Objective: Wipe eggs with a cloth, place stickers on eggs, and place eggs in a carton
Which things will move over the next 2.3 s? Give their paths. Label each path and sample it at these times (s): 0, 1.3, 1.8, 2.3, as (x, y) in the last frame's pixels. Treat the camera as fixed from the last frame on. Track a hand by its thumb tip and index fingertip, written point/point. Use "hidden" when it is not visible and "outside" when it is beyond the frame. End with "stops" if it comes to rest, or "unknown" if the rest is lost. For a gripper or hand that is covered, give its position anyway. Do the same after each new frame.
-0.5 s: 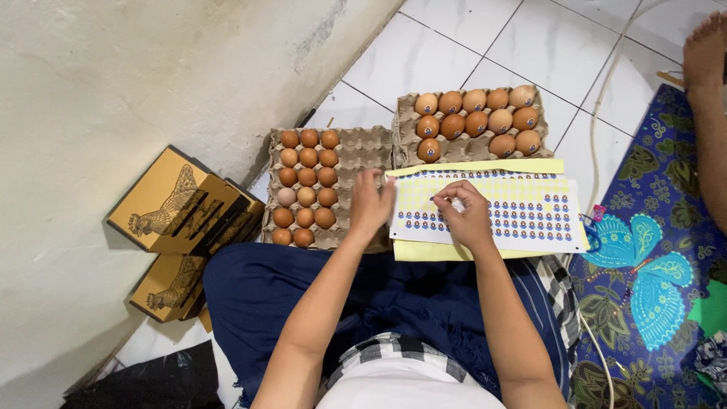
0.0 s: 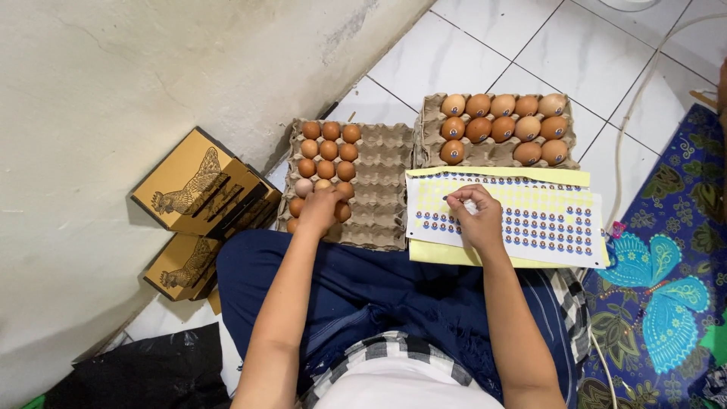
brown egg: (341, 211) (420, 219) (431, 206) hidden
small white cloth: (470, 206) (469, 206) (495, 201) (459, 184)
left hand: (332, 216)/(344, 202) (428, 202)/(428, 173) (423, 181)/(443, 171) (452, 164)/(469, 166)
right hand: (448, 199)/(450, 197) (443, 192)/(446, 192) (501, 187)/(514, 174) (456, 181)/(459, 170)

